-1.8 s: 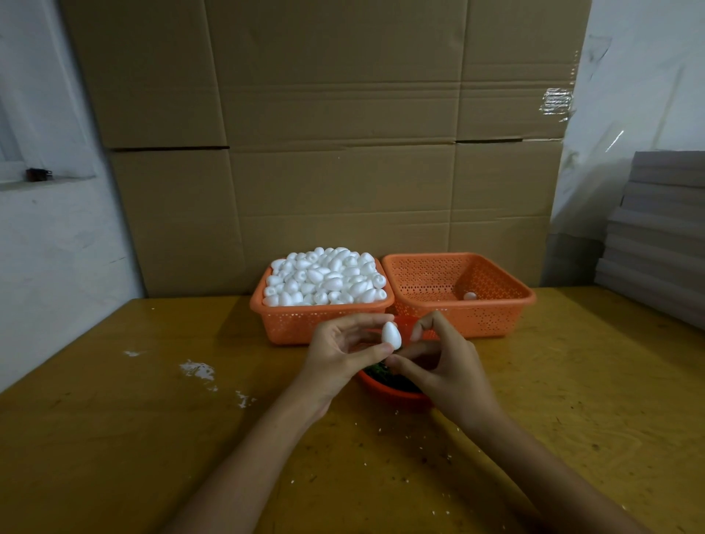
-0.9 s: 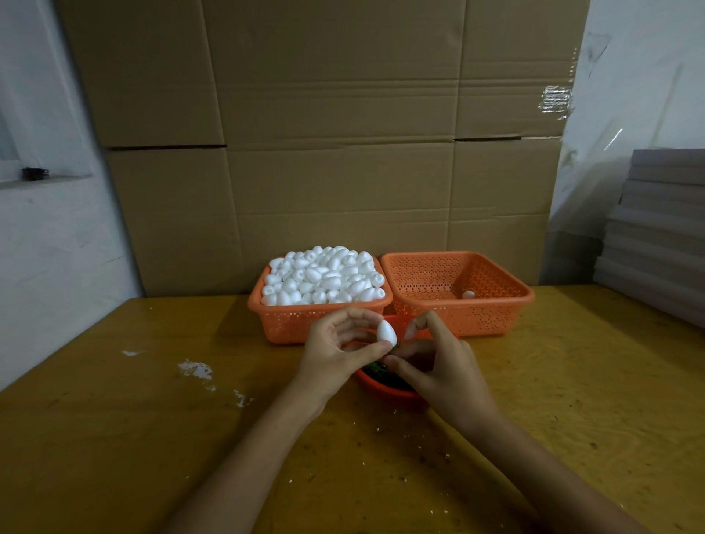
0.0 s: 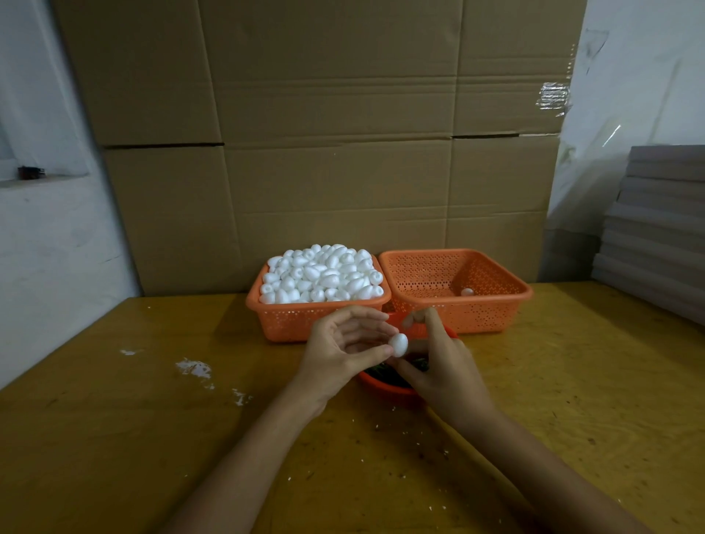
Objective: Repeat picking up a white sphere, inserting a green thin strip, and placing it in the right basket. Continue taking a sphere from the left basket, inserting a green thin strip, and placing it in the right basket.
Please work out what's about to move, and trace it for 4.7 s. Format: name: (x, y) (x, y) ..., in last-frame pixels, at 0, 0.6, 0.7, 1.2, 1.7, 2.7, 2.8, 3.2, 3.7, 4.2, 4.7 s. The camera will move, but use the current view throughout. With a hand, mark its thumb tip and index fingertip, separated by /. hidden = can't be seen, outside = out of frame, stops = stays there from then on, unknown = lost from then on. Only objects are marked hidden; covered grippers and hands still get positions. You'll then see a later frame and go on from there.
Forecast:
white foam egg: (399, 345) (402, 322) (425, 305) (458, 287) (456, 288) hidden hidden hidden hidden hidden hidden
thin green strip: (395, 343) (400, 340) (423, 322) (464, 292) (463, 292) hidden hidden hidden hidden hidden hidden
left hand: (394, 349)/(386, 318) (380, 335)/(374, 307) (378, 331)/(375, 315) (398, 369)/(397, 375) (399, 366)/(398, 373) (390, 370)/(386, 377) (387, 359)/(382, 368) (320, 290)/(321, 282) (320, 290)/(310, 314) (325, 288)/(317, 295) (326, 289)/(314, 306)
right hand: (388, 357)/(405, 329) (398, 347)/(416, 330) (417, 330)/(433, 324) (459, 286)/(468, 291) (457, 284)/(467, 289) (393, 359)/(397, 373) (390, 358)/(394, 371) (386, 359)/(389, 369) (387, 359)/(386, 366) (386, 360)/(385, 365) (386, 362)/(382, 361)

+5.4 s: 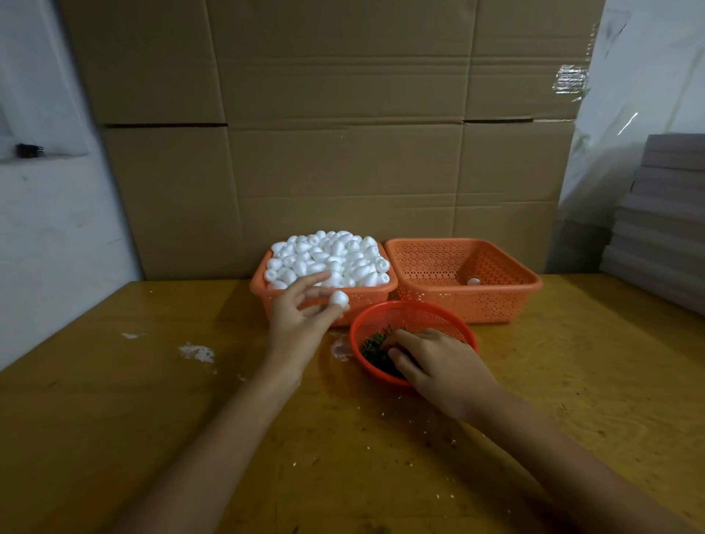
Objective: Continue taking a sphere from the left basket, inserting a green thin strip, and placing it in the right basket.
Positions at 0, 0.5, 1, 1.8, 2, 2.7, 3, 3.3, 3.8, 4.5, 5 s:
white foam egg: (338, 299) (354, 312) (351, 320) (352, 318) (352, 320) (344, 321) (338, 321) (341, 323) (349, 327) (364, 337) (370, 336)
left hand: (343, 300)/(332, 276) (360, 318)/(357, 298) (364, 333)/(357, 305) (364, 332)/(357, 307) (362, 334)/(356, 309) (351, 338)/(346, 316) (342, 337)/(344, 318) (347, 339)/(346, 319) (355, 341)/(358, 321) (366, 348)/(372, 329) (374, 352)/(374, 326)

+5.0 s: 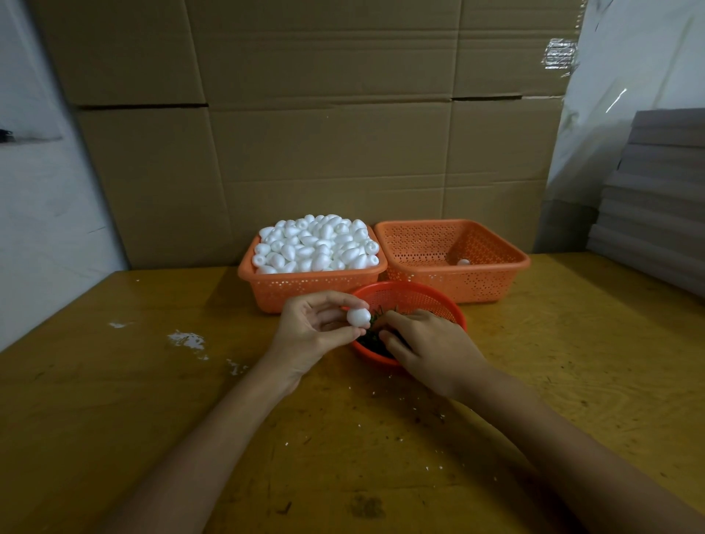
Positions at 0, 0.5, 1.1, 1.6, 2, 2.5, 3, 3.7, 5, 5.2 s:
left hand: (364, 333)/(363, 307) (368, 327)/(366, 299) (367, 322)/(364, 298) (363, 326)/(359, 304) (365, 328)/(358, 305) (363, 323)/(358, 302) (359, 318)/(353, 299) (363, 330)/(355, 311) (365, 311)/(355, 294) (368, 317)/(359, 301)
right hand: (382, 330)/(379, 330) (384, 347)/(374, 334) (389, 351)/(378, 340) (390, 348)/(377, 342) (384, 346)/(380, 340) (387, 320)/(377, 301) (387, 316)/(392, 306) (391, 317)/(392, 308) (388, 316)/(388, 303) (387, 317)/(386, 308)

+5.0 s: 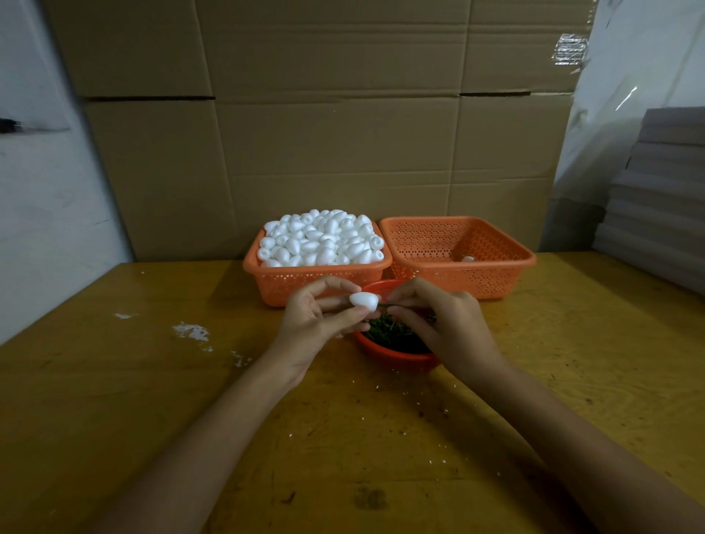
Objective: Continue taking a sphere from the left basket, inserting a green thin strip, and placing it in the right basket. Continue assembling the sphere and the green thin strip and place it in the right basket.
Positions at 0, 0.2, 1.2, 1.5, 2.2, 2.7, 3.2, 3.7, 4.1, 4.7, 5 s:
white foam egg: (365, 301) (371, 305) (379, 301) (378, 297) (377, 296) (395, 276) (457, 250) (451, 252) (460, 247) stops
thin green strip: (383, 305) (387, 310) hidden hidden hidden (400, 292) (465, 254) hidden hidden hidden hidden
left hand: (370, 305)/(361, 287) (373, 311)/(364, 295) (380, 313)/(372, 277) (377, 307)/(372, 280) (377, 308)/(371, 281) (374, 301)/(366, 270) (392, 342)/(385, 340) (392, 344)/(382, 341) (393, 343)/(384, 336) (337, 267)/(332, 250) (334, 260)/(329, 255)
right hand: (394, 311)/(394, 297) (392, 311)/(391, 302) (379, 321)/(393, 296) (377, 320)/(394, 296) (379, 320)/(395, 298) (400, 297)/(418, 288) (456, 253)/(468, 253) (450, 250)/(465, 240) (396, 300)/(398, 302) (387, 330)/(382, 332) (388, 330)/(382, 332)

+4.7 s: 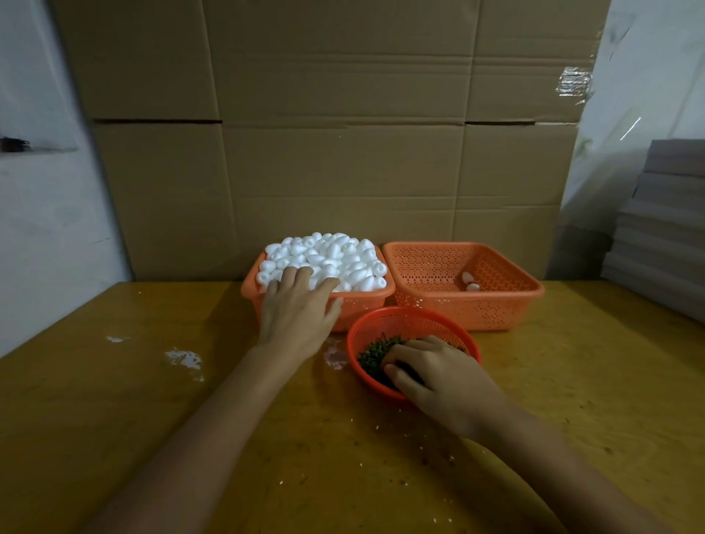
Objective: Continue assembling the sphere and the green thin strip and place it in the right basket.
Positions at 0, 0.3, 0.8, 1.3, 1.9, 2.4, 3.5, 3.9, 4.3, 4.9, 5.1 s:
white foam egg: hidden hidden (314, 285) (346, 334) (354, 335) (355, 333) (358, 331) (354, 331) (350, 329) (344, 334) (351, 339)
left hand: (338, 295)/(333, 276) (335, 288)/(330, 281) (320, 292)/(307, 283) (354, 340)/(353, 329) (363, 353)/(348, 320) (361, 348)/(355, 319) (367, 339)/(354, 311) (360, 346)/(352, 315) (355, 340)/(338, 307) (347, 351)/(328, 312) (358, 358)/(339, 315)
right hand: (389, 365)/(383, 366) (389, 365)/(383, 366) (390, 364)/(384, 368) (389, 365)/(383, 369) (394, 373)/(381, 364) (403, 352)/(404, 338) (403, 352)/(407, 347) (408, 347)/(405, 331) (415, 343)/(411, 341) (415, 344)/(416, 341) (419, 347)/(417, 343)

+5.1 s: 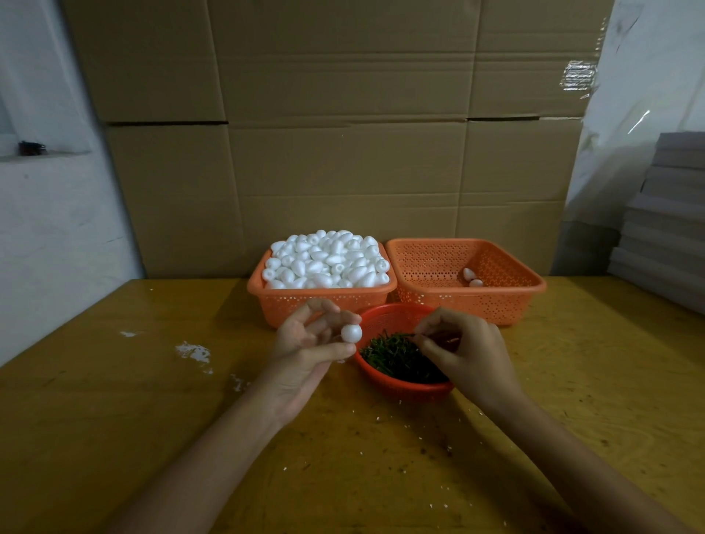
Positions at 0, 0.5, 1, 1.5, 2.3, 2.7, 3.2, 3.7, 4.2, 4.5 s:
thin green strip: (411, 335) (414, 341) (414, 345) (417, 344) (415, 348) (415, 349) (415, 349) (419, 328) (422, 337) (415, 330)
left hand: (358, 351)/(340, 309) (366, 349)/(355, 311) (363, 335)/(353, 308) (351, 324)/(346, 296) (355, 335)/(345, 294) (355, 342)/(348, 293) (354, 348)/(349, 308) (367, 352)/(354, 305) (359, 332)/(351, 305) (354, 326)/(358, 304)
right hand: (418, 341)/(417, 337) (420, 346)/(420, 342) (418, 349)/(409, 338) (423, 347)/(417, 339) (418, 352)/(417, 346) (417, 353)/(417, 348) (417, 352)/(418, 347) (423, 338)/(418, 319) (428, 346)/(426, 338) (420, 335)/(414, 323)

